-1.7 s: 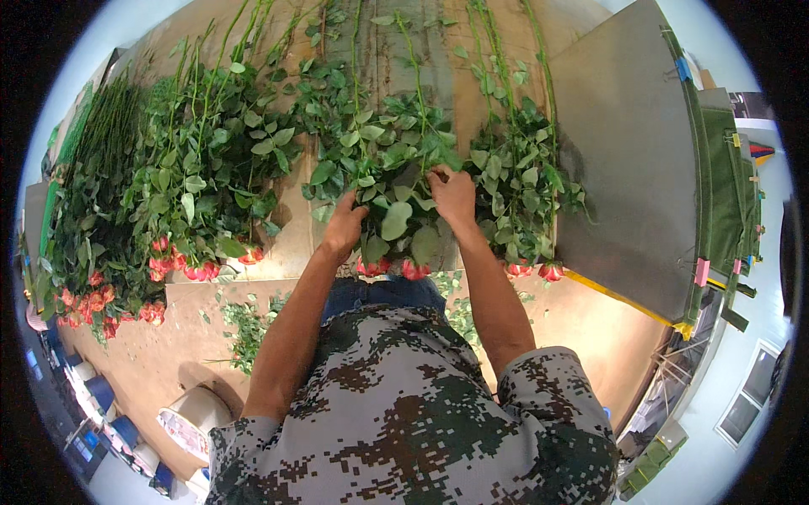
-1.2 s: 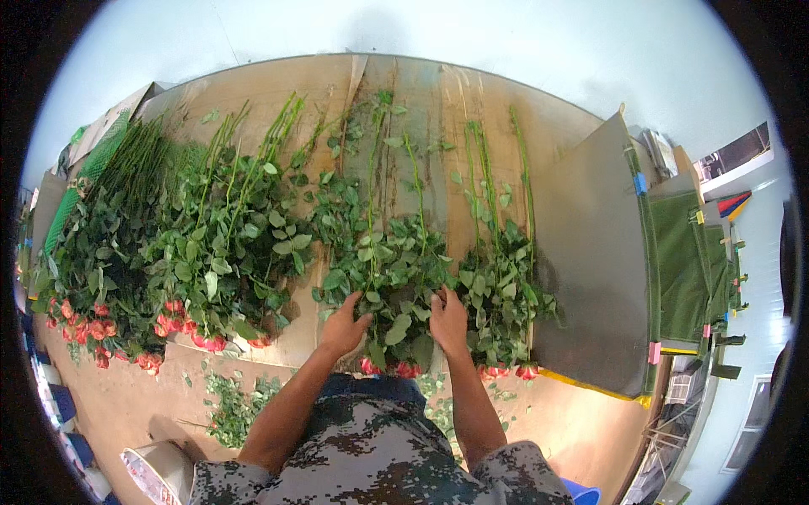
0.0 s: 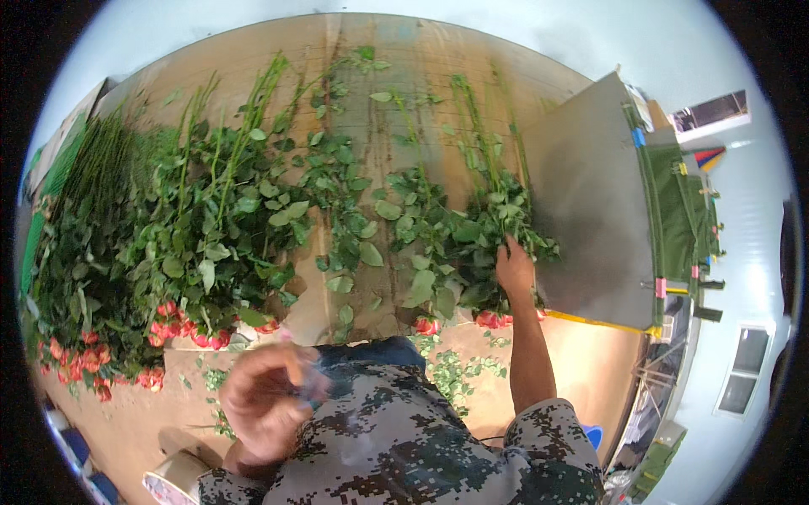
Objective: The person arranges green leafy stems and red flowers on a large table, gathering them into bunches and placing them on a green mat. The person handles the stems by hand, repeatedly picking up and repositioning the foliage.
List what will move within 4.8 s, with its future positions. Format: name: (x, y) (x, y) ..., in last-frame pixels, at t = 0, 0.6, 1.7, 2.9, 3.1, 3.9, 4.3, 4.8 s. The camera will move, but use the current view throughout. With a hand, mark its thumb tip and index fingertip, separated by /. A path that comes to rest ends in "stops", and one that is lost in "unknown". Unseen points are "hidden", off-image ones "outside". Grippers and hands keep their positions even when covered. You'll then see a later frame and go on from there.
cigarette: (303, 366) (277, 368) (272, 406) (328, 374) (325, 370) hidden hidden hidden
leafy red rose stem: hidden (412, 213) (348, 224) (401, 209) (397, 211) hidden hidden hidden
handful of leafy roses: hidden hidden hidden (226, 234) (226, 234) (224, 211) (184, 212) (244, 203)
left hand: (304, 409)/(289, 354) (286, 379)/(278, 359) (248, 465)/(282, 407) (309, 406)/(327, 368) (308, 400)/(325, 364) (213, 380)/(195, 320) (211, 258)/(183, 226) (302, 251)/(289, 237)
right hand: (503, 248)/(513, 235) (402, 230)/(407, 219) (365, 193)/(367, 195) (393, 213)/(407, 200) (396, 210)/(410, 198) (269, 186)/(274, 191) (270, 191)/(288, 194) (330, 195)/(334, 201)

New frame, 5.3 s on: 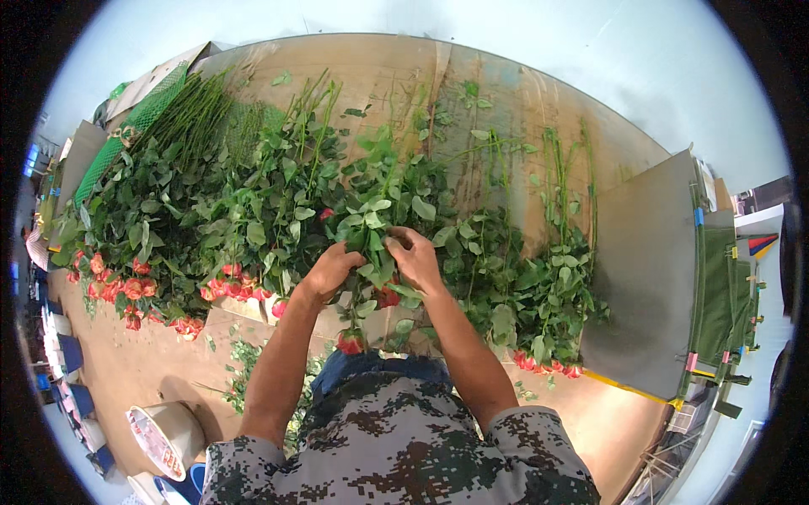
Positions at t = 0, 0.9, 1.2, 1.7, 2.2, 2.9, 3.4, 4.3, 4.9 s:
handful of leafy roses: (404, 196) (417, 218) hidden hidden hidden hidden hidden hidden hidden
long-stemmed red rose: (367, 227) (346, 206) (374, 226) (510, 270) (492, 266) (495, 250) (495, 250) hidden hidden
small bunch of long-stemmed roses: hidden hidden hidden (398, 214) (388, 204) (341, 196) (331, 186) (287, 182) (314, 177)
leafy red rose stem: hidden hidden hidden hidden hidden hidden (378, 205) (463, 260) (468, 265)
left hand: (363, 260)/(374, 252) (340, 247)/(351, 230) (369, 248)/(372, 240) (472, 281)/(465, 256) (383, 241)/(370, 223) (339, 228)/(320, 206) (345, 228)/(322, 205) (286, 228)/(268, 199) (305, 224)/(293, 188)
right hand: (385, 238)/(390, 232) (411, 263)/(412, 258) (399, 260)/(400, 253) (496, 308)/(505, 285) (484, 313)/(497, 295) (382, 227)/(380, 223) (367, 206)/(367, 212) (469, 297)/(474, 290) (461, 324)/(470, 323)

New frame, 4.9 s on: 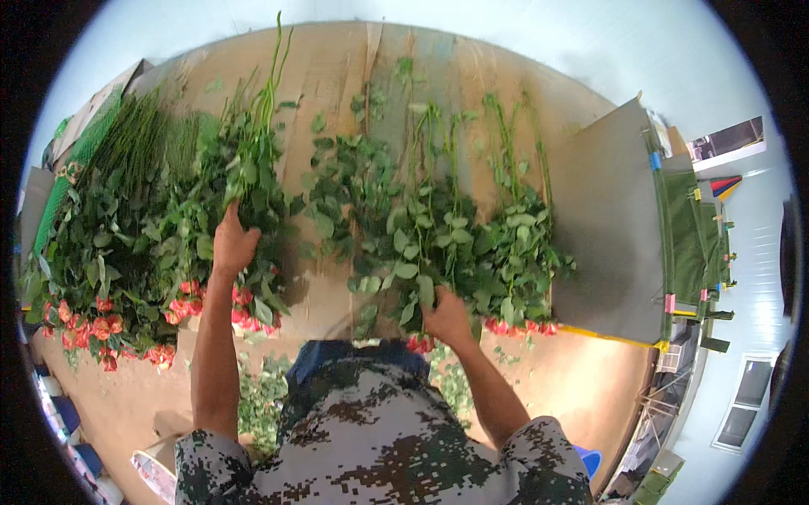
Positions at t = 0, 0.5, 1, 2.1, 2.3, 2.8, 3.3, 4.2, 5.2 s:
small bunch of long-stemmed roses: (253, 177) (256, 179) (262, 181) (250, 194) (254, 195) (256, 191) (248, 192) (201, 201) (210, 203)
leafy red rose stem: (423, 240) (419, 237) (421, 234) (445, 237) (446, 235) (438, 231) (438, 227) hidden hidden
leafy red rose stem: hidden hidden hidden (297, 230) (297, 230) (297, 230) (297, 230) (278, 205) (325, 229)
left hand: (252, 226)/(235, 192) (262, 231)/(245, 198) (268, 233)/(252, 198) (245, 226)/(238, 208) (249, 226)/(244, 208) (254, 229)/(244, 209) (244, 218)/(249, 209) (204, 224)/(207, 213) (218, 242)/(215, 229)
right hand: (426, 300)/(435, 298) (419, 302)/(432, 295) (419, 302)/(432, 295) (458, 259)/(469, 255) (454, 257)/(466, 258) (439, 255)/(450, 253) (447, 247)/(460, 240) (283, 221)/(281, 231) (317, 263)/(329, 260)

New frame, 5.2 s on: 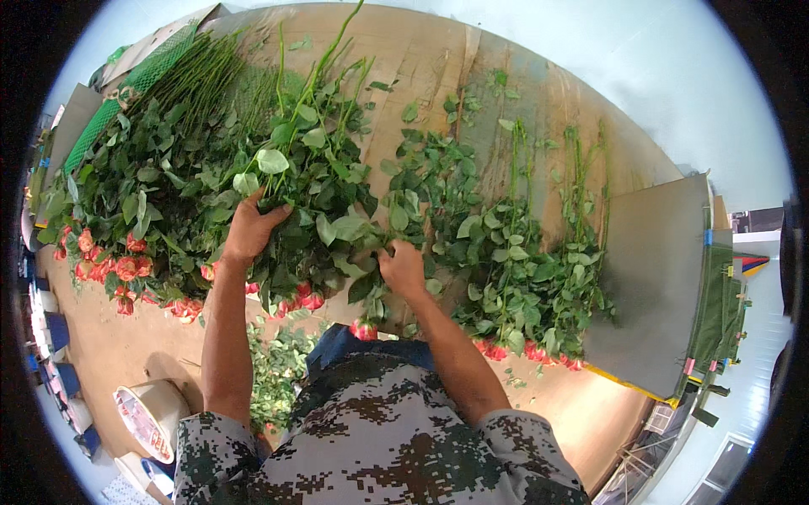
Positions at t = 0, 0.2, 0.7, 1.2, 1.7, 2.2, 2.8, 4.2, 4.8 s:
cigarette: hidden hidden hidden hidden hidden (209, 349) (189, 292) (207, 305) (208, 303)
small bunch of long-stemmed roses: (288, 164) (300, 161) (320, 175) (396, 231) hidden hidden hidden hidden hidden
leafy red rose stem: (398, 221) (408, 216) (414, 205) (421, 199) hidden hidden hidden hidden hidden
leafy rose stems: hidden hidden hidden hidden (183, 225) (188, 201) (233, 202) (231, 199) hidden
left hand: (287, 207)/(285, 193) (297, 205)/(297, 191) (322, 202)/(326, 189) (379, 236)/(374, 211) outside (238, 395)/(194, 347) (201, 324)/(188, 294) (219, 330)/(203, 306) (223, 329)/(206, 304)
right hand: (379, 251)/(389, 250) (387, 253)/(395, 252) (402, 244)/(410, 243) (444, 251)/(440, 245) (392, 236)/(387, 232) (277, 172)/(290, 182) (342, 200)/(349, 202) (328, 171)/(337, 172) (304, 161)/(318, 160)

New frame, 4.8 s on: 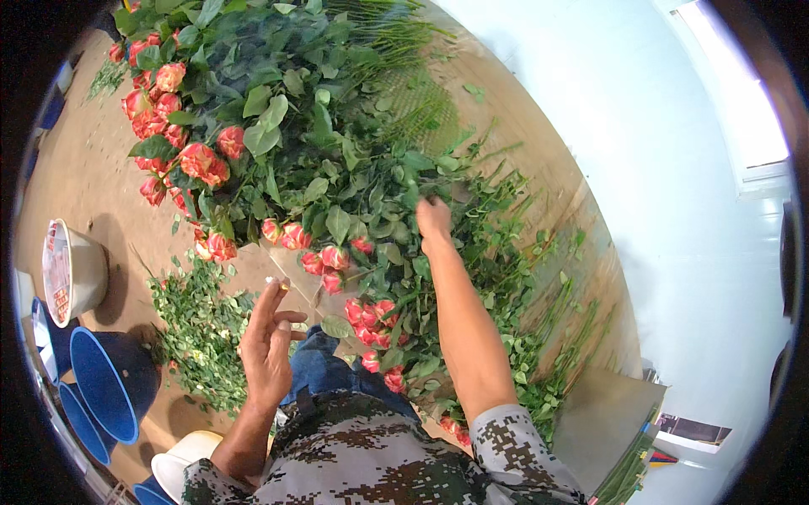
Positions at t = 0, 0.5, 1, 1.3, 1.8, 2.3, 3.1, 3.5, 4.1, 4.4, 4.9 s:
cigarette: (279, 283) (309, 293) (357, 329) (389, 329) (435, 328) hidden hidden hidden hidden hidden hidden
long-stemmed red rose: (407, 208) (477, 224) (471, 277) (507, 292) (516, 324) (506, 317) (527, 380) (498, 346) (505, 346) hidden hidden
long-stemmed red rose: hidden hidden hidden hidden hidden hidden (455, 237) (477, 215) hidden hidden hidden
bunch of red roses: (529, 378) (529, 378) (529, 378) (529, 378) (529, 378) (529, 378) (529, 378) (529, 378) (529, 378) (519, 364) (592, 452)
left hand: (284, 322)/(274, 281) (312, 333)/(302, 289) (353, 366)/(347, 323) (378, 367)/(380, 325) (423, 364)/(428, 322) outside (461, 248)/(463, 229) (462, 237)/(467, 215) (474, 347)/(477, 327) (468, 386)/(466, 360) (524, 414)/(523, 403)
right hand: (417, 199)/(423, 204) (471, 237)/(469, 227) (461, 302)/(473, 294) (494, 316)/(507, 299) (518, 331)/(526, 318) (494, 323)/(493, 317) (536, 387)/(537, 373) (469, 359)/(471, 360) (487, 374)/(491, 368) (492, 377)/(500, 378) (555, 431)/(548, 421)

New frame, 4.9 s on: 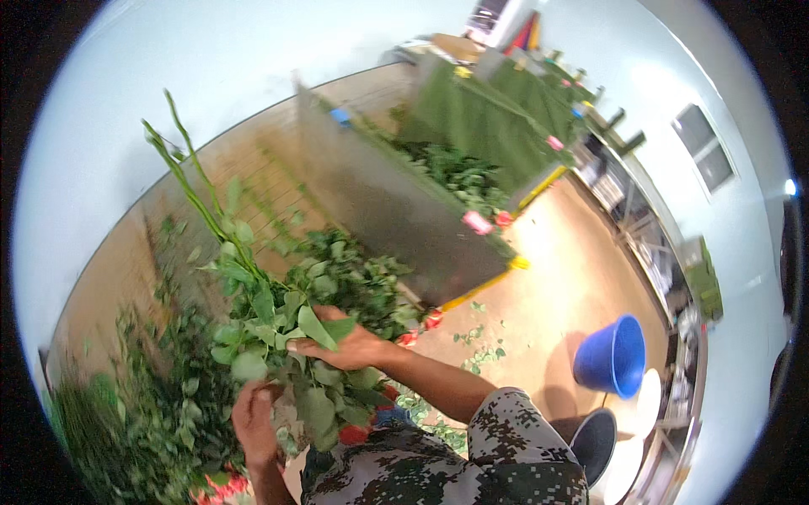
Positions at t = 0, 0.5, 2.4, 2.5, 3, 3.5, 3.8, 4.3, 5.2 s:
bunch of red roses: (284, 328) (524, 153) hidden hidden hidden hidden hidden hidden hidden
bunch of red roses: (348, 271) (348, 271) (350, 268) (349, 268) (380, 320) (557, 129) (480, 161) (547, 149) (547, 149)
single long-stemmed rose: hidden hidden hidden hidden hidden (273, 438) (293, 452) (571, 203) (534, 112)
left hand: (265, 392)/(266, 376) (281, 382)/(281, 369) (330, 361)/(325, 350) (329, 348)/(325, 338) (288, 344)/(287, 332) (235, 398)/(239, 378) (229, 438)/(213, 402) (575, 189)/(559, 181) (556, 231)/(547, 223)
right hand: (292, 346)/(297, 334) (537, 172)/(540, 151) (357, 282)/(358, 270) (359, 282)/(360, 272) (422, 343)/(390, 276) (561, 135)/(570, 118) (468, 187)/(464, 163) (608, 168)/(596, 155) (536, 117)/(534, 111)

